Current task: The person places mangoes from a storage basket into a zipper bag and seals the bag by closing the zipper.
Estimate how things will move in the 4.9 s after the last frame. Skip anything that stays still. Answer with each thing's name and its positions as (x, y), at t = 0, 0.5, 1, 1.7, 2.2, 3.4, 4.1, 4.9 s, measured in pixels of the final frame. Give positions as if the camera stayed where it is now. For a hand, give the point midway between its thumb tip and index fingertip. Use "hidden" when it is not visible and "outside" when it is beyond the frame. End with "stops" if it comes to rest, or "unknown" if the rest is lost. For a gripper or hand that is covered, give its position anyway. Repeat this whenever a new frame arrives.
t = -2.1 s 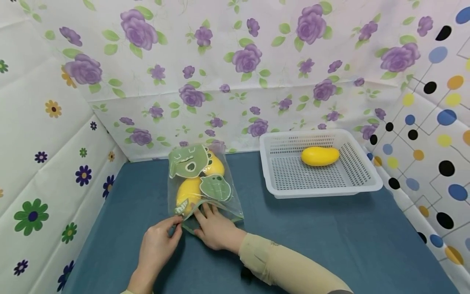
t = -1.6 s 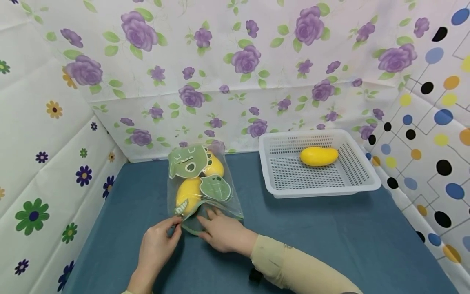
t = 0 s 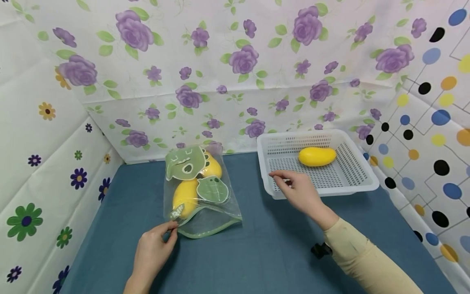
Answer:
right hand: (268, 175) (286, 170) (298, 169) (304, 163) (301, 162) (298, 160) (302, 155) (300, 160)

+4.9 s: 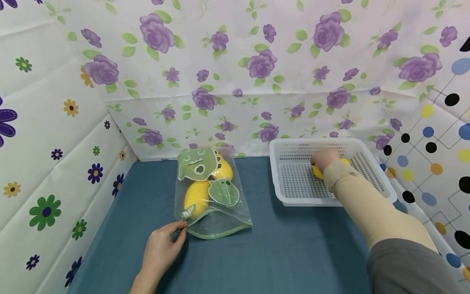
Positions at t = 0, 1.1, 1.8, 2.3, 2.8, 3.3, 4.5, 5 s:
yellow mango: (329, 168) (328, 170) (329, 168) (333, 166) (332, 167) (320, 164) (255, 218) (242, 236)
right hand: (313, 167) (316, 170) (315, 167) (321, 165) (325, 164) (321, 162) (258, 216) (241, 234)

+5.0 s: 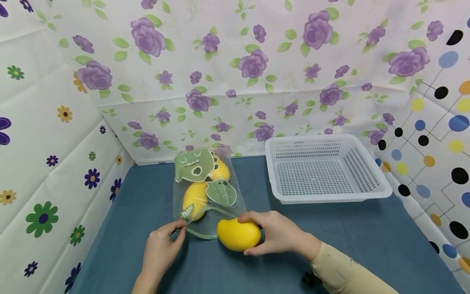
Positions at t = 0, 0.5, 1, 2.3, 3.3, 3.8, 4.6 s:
yellow mango: (239, 234) (229, 231) (220, 228) (219, 208) (219, 192) stops
left hand: (185, 224) (187, 224) (186, 225) (185, 226) (185, 228) (180, 229) (175, 225)
right hand: (238, 233) (229, 232) (221, 232) (211, 224) (212, 228) (198, 232) (184, 228)

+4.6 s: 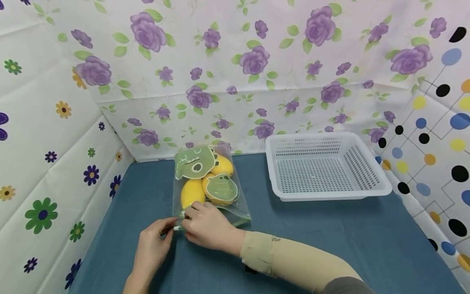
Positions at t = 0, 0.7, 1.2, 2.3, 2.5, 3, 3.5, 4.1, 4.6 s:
right hand: (184, 226) (180, 225) (183, 220) (184, 223) (185, 223) (191, 221) (192, 221) (209, 218) (227, 218)

